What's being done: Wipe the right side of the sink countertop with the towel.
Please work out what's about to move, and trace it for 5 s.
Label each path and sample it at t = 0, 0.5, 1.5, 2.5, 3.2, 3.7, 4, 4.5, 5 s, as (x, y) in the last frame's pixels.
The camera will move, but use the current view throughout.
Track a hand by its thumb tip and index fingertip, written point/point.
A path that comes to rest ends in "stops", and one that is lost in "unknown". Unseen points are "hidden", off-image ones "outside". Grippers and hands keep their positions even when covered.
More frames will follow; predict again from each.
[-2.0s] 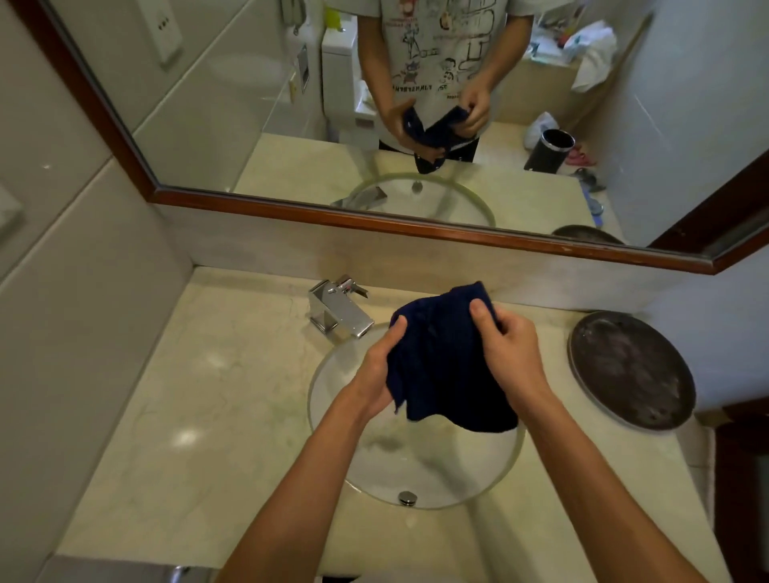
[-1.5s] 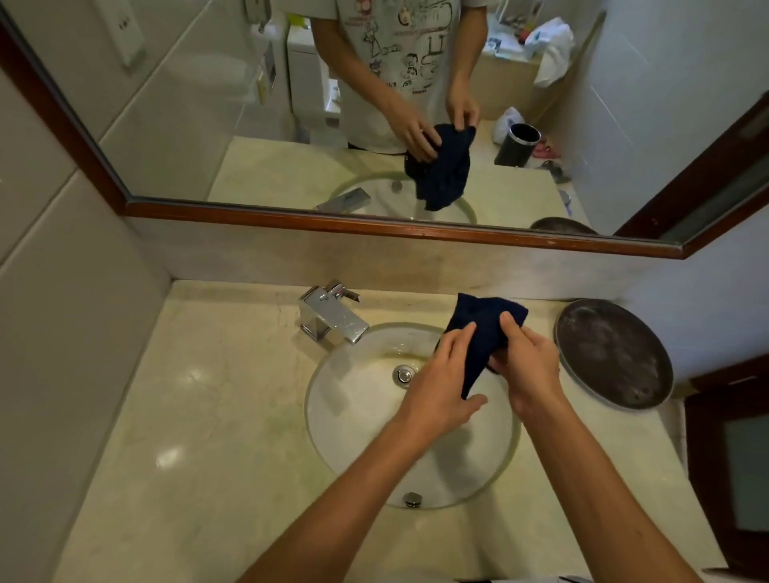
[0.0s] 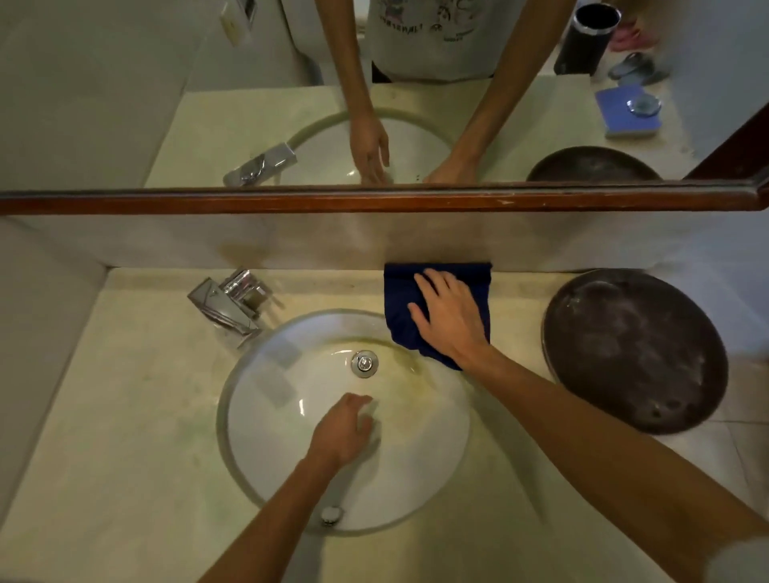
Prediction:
dark blue towel: (436, 310) (488, 323) (493, 394) (618, 570) (489, 544) (273, 562) (245, 544) (502, 578) (498, 562)
left hand: (372, 414)/(372, 404) (354, 460)/(358, 463) (346, 466)/(344, 483) (357, 480)/(361, 489) (318, 464)/(326, 474) (245, 435)/(260, 429) (227, 425)/(244, 413) (282, 486)/(287, 462) (295, 490)/(295, 467)
right hand: (417, 305)/(425, 280) (475, 310)/(484, 288) (460, 381)/(482, 344) (583, 550)/(611, 505) (458, 525)/(482, 481) (245, 552)/(274, 501) (202, 553)/(224, 503) (476, 578)/(483, 519) (470, 543)/(492, 497)

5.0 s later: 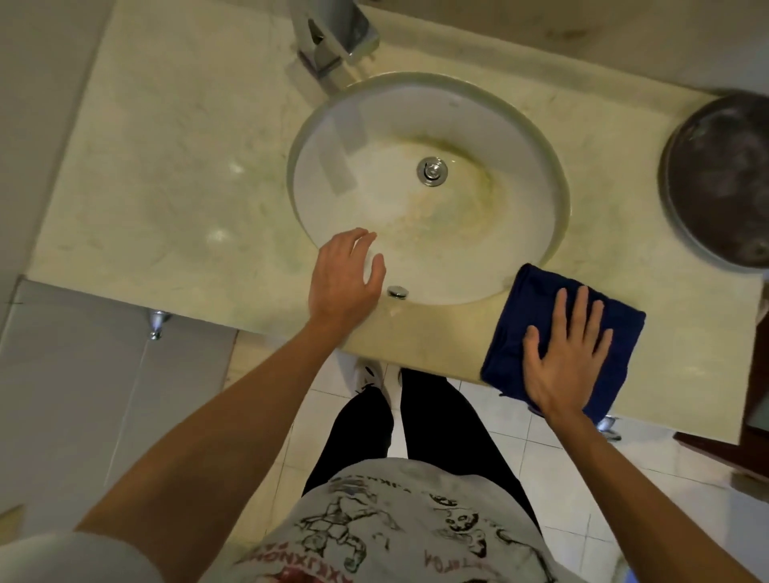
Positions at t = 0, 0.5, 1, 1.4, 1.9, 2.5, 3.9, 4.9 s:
dark blue towel: (562, 344) (584, 155) (588, 178) (515, 334) (481, 333) (543, 325) (387, 56) (552, 127)
left hand: (372, 256)/(368, 238) (373, 255)/(365, 235) (369, 255)/(365, 239) (372, 254)/(366, 239) (410, 262)/(409, 237) (541, 289)/(543, 268) (364, 232)/(362, 246) (363, 236)/(361, 247)
right hand: (537, 328)/(569, 294) (548, 137)/(577, 103) (550, 164)/(580, 130) (496, 316)/(534, 298) (534, 316)/(552, 298) (596, 310)/(620, 302) (373, 35)/(400, 30) (553, 111)/(563, 89)

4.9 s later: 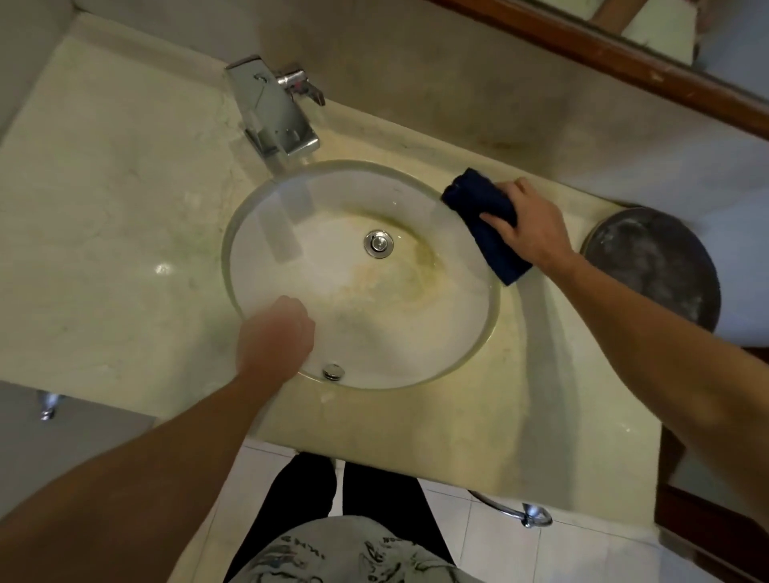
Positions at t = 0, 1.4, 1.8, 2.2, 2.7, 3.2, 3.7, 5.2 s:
dark blue towel: (485, 224) (268, 368) (209, 199) (317, 259) (256, 259) (276, 219) (440, 236) (267, 212)
left hand: (300, 315)/(298, 325) (142, 322)/(141, 314) (200, 317)/(191, 307) (208, 314)/(207, 308) (211, 312)/(204, 313) stops
right hand: (486, 212)/(496, 192) (248, 357)/(243, 330) (209, 191)/(218, 174) (326, 248)/(319, 235) (247, 238)/(260, 231) (296, 225)/(268, 206) (460, 232)/(446, 207) (283, 213)/(276, 190)

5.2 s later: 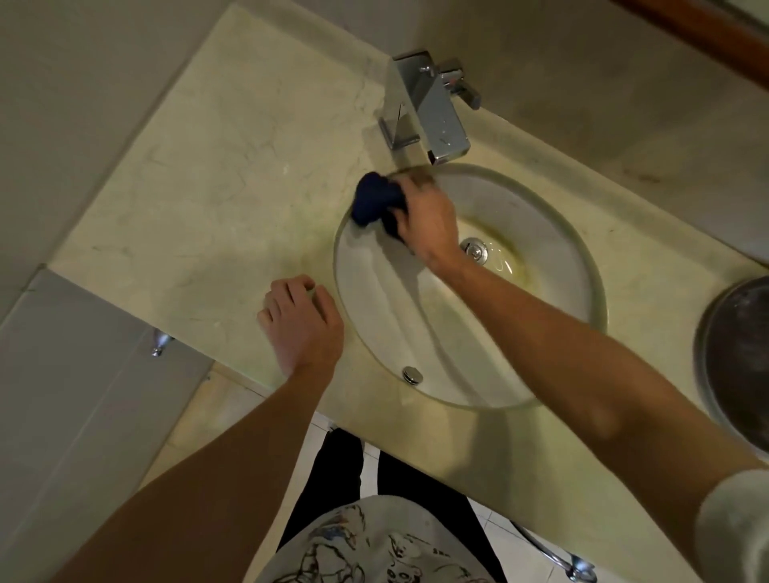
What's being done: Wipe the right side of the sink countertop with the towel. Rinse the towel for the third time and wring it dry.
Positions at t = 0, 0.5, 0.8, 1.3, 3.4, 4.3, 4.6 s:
dark blue towel: (382, 204) (546, 307) (552, 297) (506, 284) (444, 245) (415, 215) (410, 213)
left hand: (313, 292)/(306, 293) (316, 290)/(307, 290) (330, 292)/(316, 284) (545, 290)/(526, 251) (455, 268)/(436, 223) (438, 214)/(429, 199) (434, 206)/(423, 192)
right hand: (398, 208)/(395, 184) (565, 307)/(559, 280) (564, 298)/(577, 281) (502, 303)/(503, 266) (431, 217)/(424, 224) (417, 214)/(408, 186) (412, 247)/(416, 218)

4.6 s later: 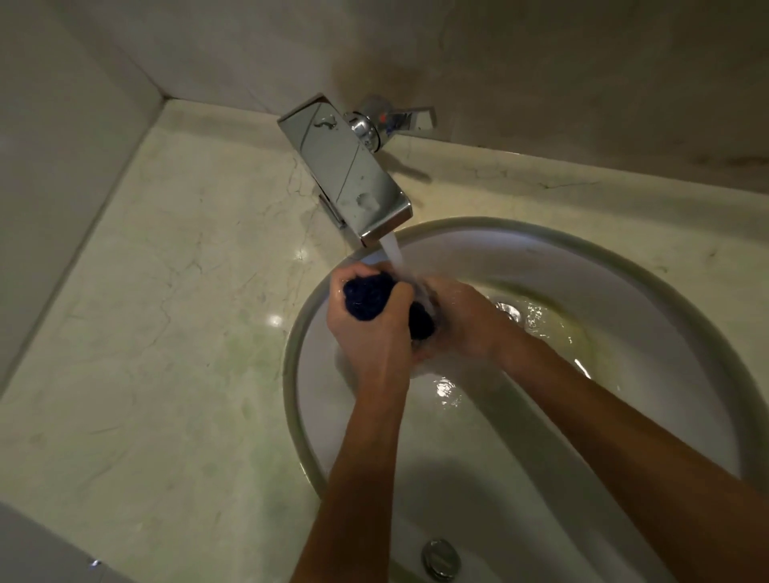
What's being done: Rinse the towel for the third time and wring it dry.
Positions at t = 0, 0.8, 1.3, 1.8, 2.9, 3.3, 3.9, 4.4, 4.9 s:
dark blue towel: (384, 304) (390, 310) (463, 359) (492, 425) (541, 421) (506, 380) (497, 395) (524, 388) (501, 351)
chrome faucet lever handle: (407, 120) (406, 119) (394, 129) stops
left hand: (408, 291)/(384, 278) (407, 293)/(387, 276) (443, 314)/(450, 276) (467, 289)/(484, 279) (504, 313)/(543, 286) (520, 295)/(514, 305) (505, 317)/(497, 314) (508, 296)/(520, 257) (514, 279)/(512, 302)
right hand: (403, 347)/(407, 300) (410, 158)/(430, 96) (468, 261)/(449, 298) (489, 455)/(430, 431) (548, 490)/(466, 414) (467, 413)/(495, 421) (472, 424)/(488, 426) (535, 497)/(465, 437) (469, 386)/(498, 401)

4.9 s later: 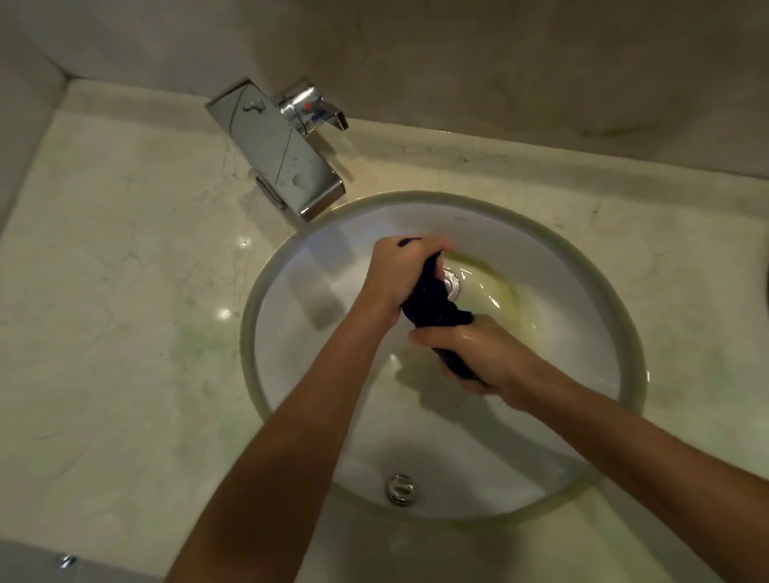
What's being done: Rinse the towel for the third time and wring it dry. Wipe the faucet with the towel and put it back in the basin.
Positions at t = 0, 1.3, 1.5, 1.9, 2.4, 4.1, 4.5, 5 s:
dark blue towel: (437, 308) (502, 264) (500, 248) (536, 275) (540, 271) (232, 213) (292, 236) (344, 151)
left hand: (444, 244)/(444, 265) (453, 236)/(489, 285) (487, 220)/(479, 226) (532, 236)/(515, 211) (492, 322)/(473, 292) (210, 167)/(183, 164) (257, 202)/(231, 214) (326, 203)/(307, 197)
right hand: (412, 340)/(437, 349) (509, 288)/(539, 242) (481, 316)/(516, 259) (552, 247)/(541, 220) (565, 287)/(558, 274) (213, 203)/(257, 201) (292, 225)/(324, 219) (340, 128)/(339, 106)

